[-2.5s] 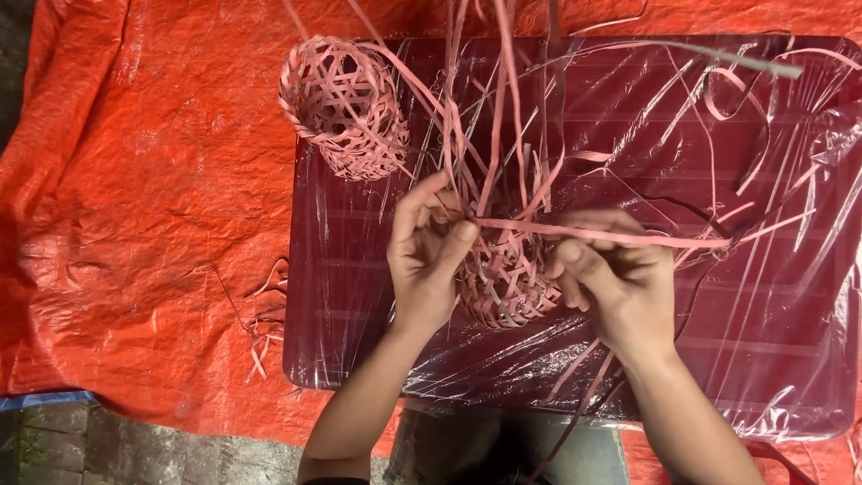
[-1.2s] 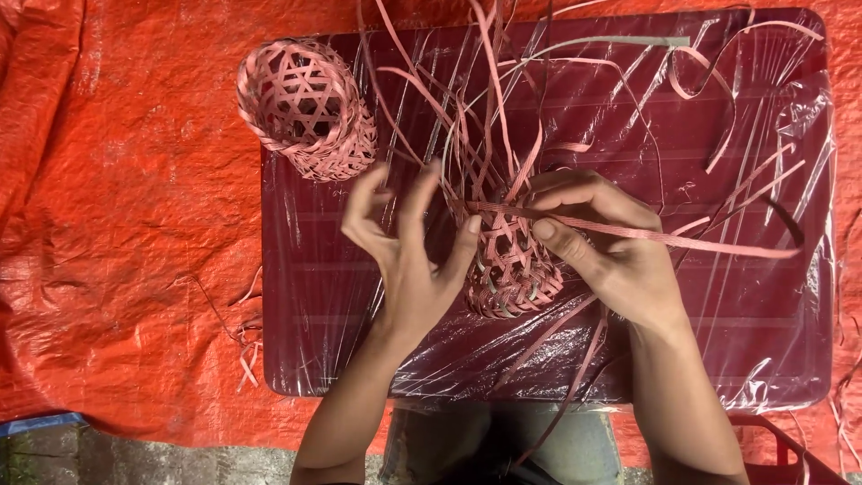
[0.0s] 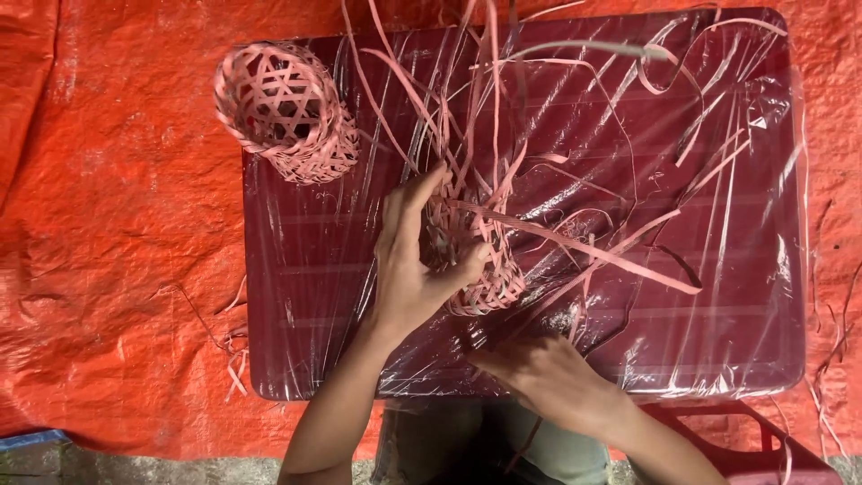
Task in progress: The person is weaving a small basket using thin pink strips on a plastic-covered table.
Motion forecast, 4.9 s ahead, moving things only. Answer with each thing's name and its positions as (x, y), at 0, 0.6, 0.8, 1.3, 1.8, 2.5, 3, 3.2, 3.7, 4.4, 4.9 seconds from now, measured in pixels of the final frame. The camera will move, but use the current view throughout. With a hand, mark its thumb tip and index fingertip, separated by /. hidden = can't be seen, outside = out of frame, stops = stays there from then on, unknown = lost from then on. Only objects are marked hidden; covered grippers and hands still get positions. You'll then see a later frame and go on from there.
unfinished pink woven basket: (477, 263) (474, 262) (479, 262) (483, 276) (491, 274) (488, 274) (489, 276) (487, 276) (485, 279) stops
long pink weaving strip: (624, 247) (621, 276) (638, 235) (662, 118) (687, 118) (502, 107) (587, 112) (611, 147) (667, 317) (655, 295) (655, 310)
left hand: (486, 249)/(440, 171) (441, 236)/(441, 173) (462, 252)/(446, 178) (494, 275)/(465, 188) (495, 265)/(464, 184) (493, 270)/(469, 206) (493, 268)/(495, 234) (492, 267)/(495, 243) (487, 268)/(493, 250) (480, 269)/(487, 256) (483, 272)/(490, 259)
right hand: (516, 356)/(471, 347) (577, 408)/(592, 384) (556, 342)/(552, 328) (571, 228)/(568, 211) (569, 210)/(572, 193) (522, 235)/(514, 213) (536, 222)/(528, 213) (531, 236)/(525, 218) (562, 234)/(521, 241) (540, 247)/(517, 244) (528, 239)/(506, 245)

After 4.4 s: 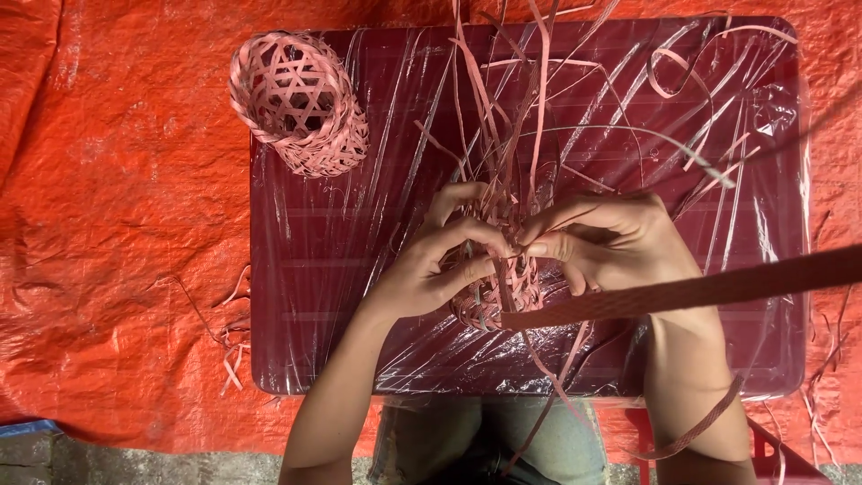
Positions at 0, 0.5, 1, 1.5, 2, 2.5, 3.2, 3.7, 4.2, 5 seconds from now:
long pink weaving strip: (673, 295) (674, 310) (672, 348) (674, 349) (542, 89) (497, 97) (491, 97) (706, 325) (694, 320) (667, 200)
left hand: (493, 266)/(500, 253) (496, 269)/(503, 256) (497, 273)/(503, 265) (499, 275)/(505, 268) (503, 271)/(510, 236) (510, 267)/(503, 215) (519, 283)/(507, 227) (500, 246)/(497, 227) (501, 248)/(502, 238) (499, 240)/(503, 226)
right hand: (555, 246)/(533, 241) (542, 237)/(521, 242) (566, 243)/(522, 235) (545, 242)/(519, 239) (541, 242)/(534, 212) (546, 230)/(532, 223) (523, 213)/(527, 138) (568, 249)/(556, 257) (610, 255)/(594, 263) (548, 231)/(554, 219)

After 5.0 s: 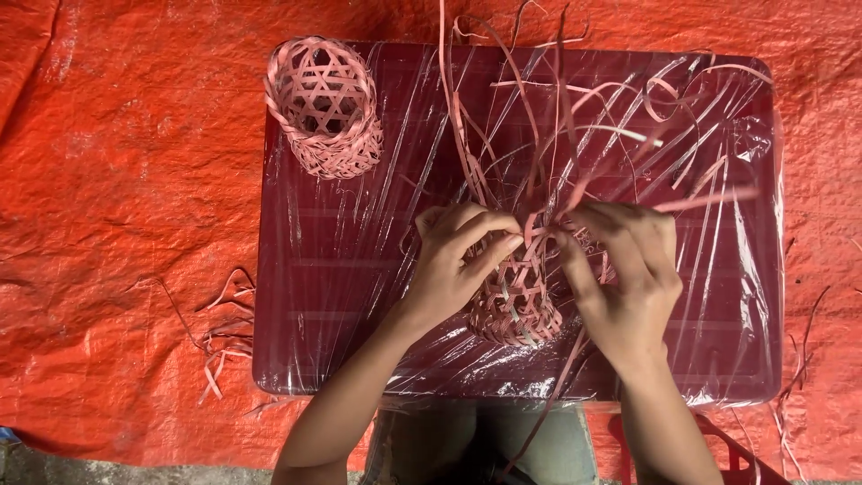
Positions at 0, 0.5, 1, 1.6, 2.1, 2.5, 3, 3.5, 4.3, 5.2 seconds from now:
unfinished pink woven basket: (515, 292) (520, 291) (527, 290) (529, 297) (526, 300) (532, 299) (530, 302) (528, 307) (530, 310) (535, 309)
long pink weaving strip: (673, 206) (566, 103) (547, 105) (612, 135) (594, 109) (596, 109) (590, 116) (568, 118) (567, 112) (591, 115)
left hand: (515, 241)/(519, 228) (513, 247)/(523, 228) (531, 264)/(530, 222) (532, 272)/(529, 229) (534, 272)/(526, 232) (532, 283)/(508, 196) (502, 236)/(487, 208) (505, 248)/(498, 203) (507, 254)/(505, 247) (543, 310)/(528, 244)
right hand: (563, 233)/(570, 221) (547, 231)/(563, 230) (547, 239)/(556, 224) (541, 244)/(538, 225) (532, 251)/(538, 232) (516, 246)/(524, 228) (519, 251)/(518, 244) (512, 252)/(514, 247) (523, 256)/(522, 246) (530, 256)/(531, 244)

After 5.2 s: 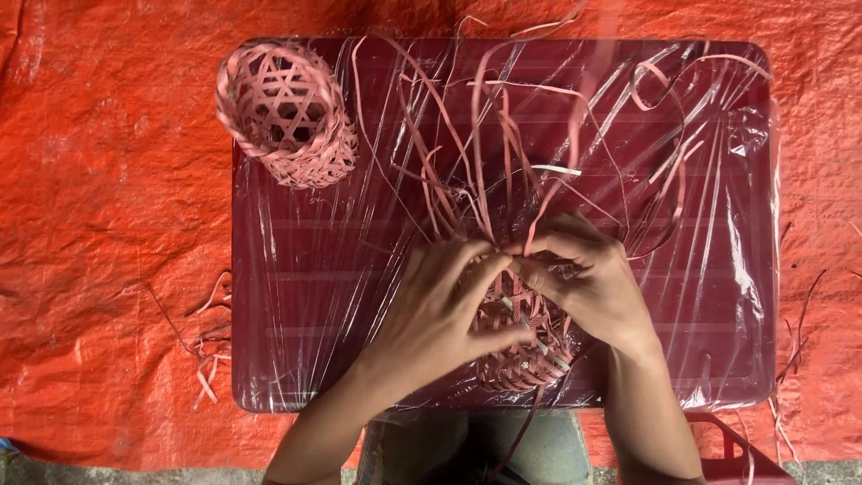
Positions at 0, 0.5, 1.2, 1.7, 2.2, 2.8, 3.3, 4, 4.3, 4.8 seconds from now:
unfinished pink woven basket: (519, 330) (522, 342) (501, 327) (500, 328) (508, 323) (490, 311) (492, 302) (496, 297) (495, 300) (490, 301)
long pink weaving strip: (575, 121) (535, 111) (586, 55) hidden hidden hidden hidden hidden hidden hidden
left hand: (527, 331)/(510, 262) (524, 369)/(512, 251) (505, 330)/(501, 273) (519, 339)/(520, 282) (521, 327)/(523, 270) (499, 290)/(505, 244) (501, 318)/(498, 240) (495, 369)/(501, 233) (495, 368)/(497, 239) (510, 331)/(497, 230)
right hand: (513, 273)/(515, 260) (512, 287)/(517, 278) (518, 280)/(527, 273) (526, 290)/(533, 282) (535, 289)/(543, 277) (530, 293)/(530, 257) (529, 310)/(518, 246) (527, 266)/(532, 242) (523, 256)/(530, 245) (527, 255)/(532, 249)

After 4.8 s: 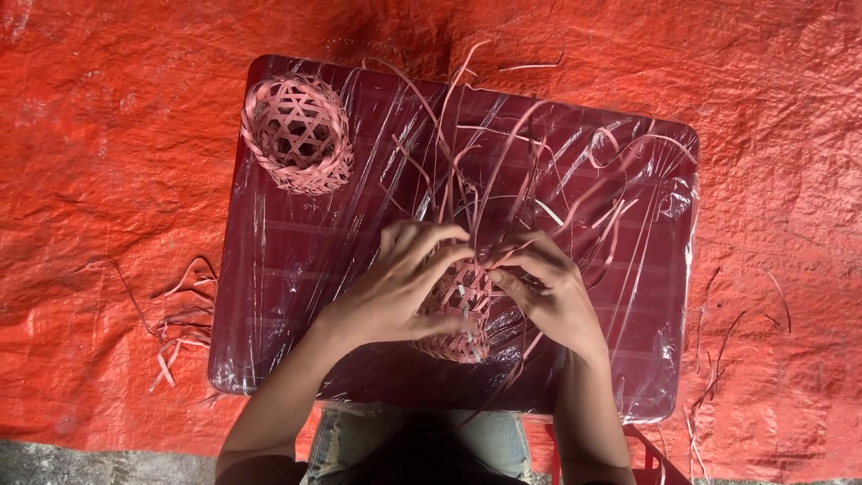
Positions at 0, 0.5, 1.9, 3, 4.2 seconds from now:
unfinished pink woven basket: (457, 311) (456, 320) (453, 337) (461, 347) (444, 340)
left hand: (470, 337)/(469, 254) (477, 260)/(498, 240) (492, 276)/(507, 269) (461, 403)/(432, 299) (445, 392)/(433, 292)
right hand: (490, 277)/(494, 272) (490, 286)/(494, 281) (489, 297)/(485, 276) (513, 354)/(535, 341) (481, 299)/(474, 309)

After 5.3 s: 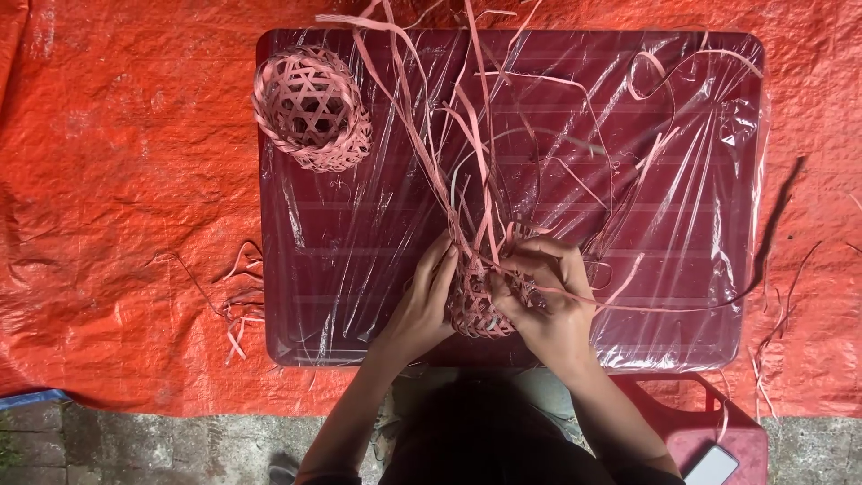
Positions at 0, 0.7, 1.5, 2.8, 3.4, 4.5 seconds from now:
unfinished pink woven basket: (482, 295) (479, 300) (487, 312) (476, 316) stops
left hand: (469, 303)/(459, 244) (476, 368)/(444, 255) (473, 276)/(490, 274) (482, 288)/(476, 261) (477, 287)/(485, 260) (480, 297)/(488, 286)
right hand: (495, 270)/(504, 262) (493, 272)/(498, 264) (489, 283)/(495, 277) (486, 303)/(494, 296) stops

